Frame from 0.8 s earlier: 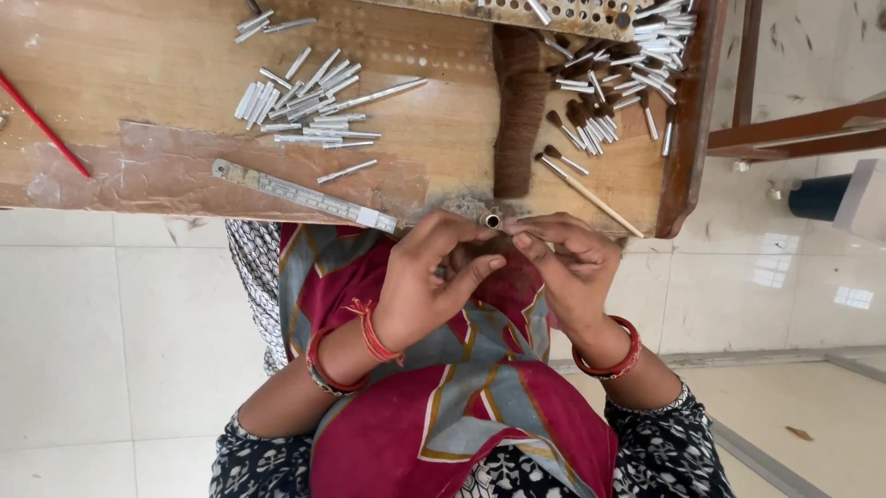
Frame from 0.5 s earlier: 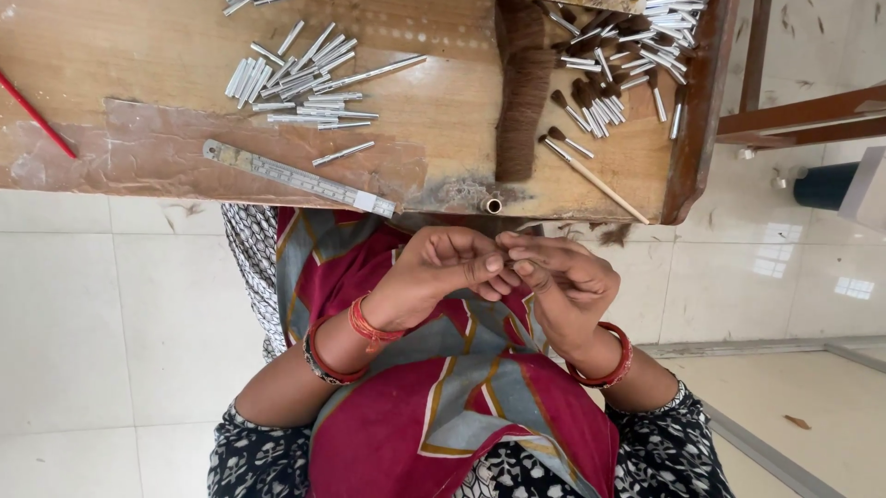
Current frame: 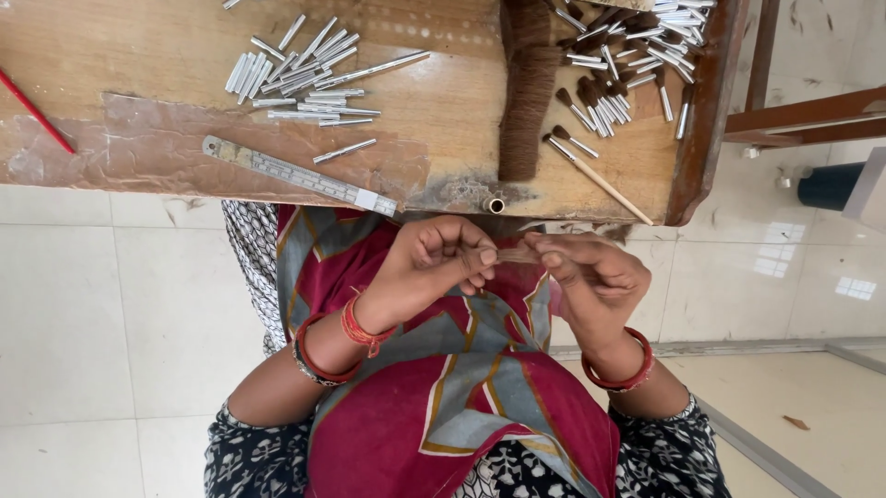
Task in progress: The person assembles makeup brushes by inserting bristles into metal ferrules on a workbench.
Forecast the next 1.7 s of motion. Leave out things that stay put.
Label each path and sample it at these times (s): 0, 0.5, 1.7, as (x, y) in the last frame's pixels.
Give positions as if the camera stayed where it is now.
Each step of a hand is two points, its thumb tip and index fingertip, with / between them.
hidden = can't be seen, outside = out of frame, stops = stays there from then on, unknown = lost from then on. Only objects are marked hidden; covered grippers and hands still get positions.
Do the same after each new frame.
small tuft of brown bristles: (515, 255) (502, 278) (499, 263)
left hand: (489, 256)/(492, 258) (492, 277)/(491, 279) (321, 159)/(327, 133)
right hand: (554, 260)/(551, 251) (502, 286)/(504, 261) (512, 265)/(509, 252)

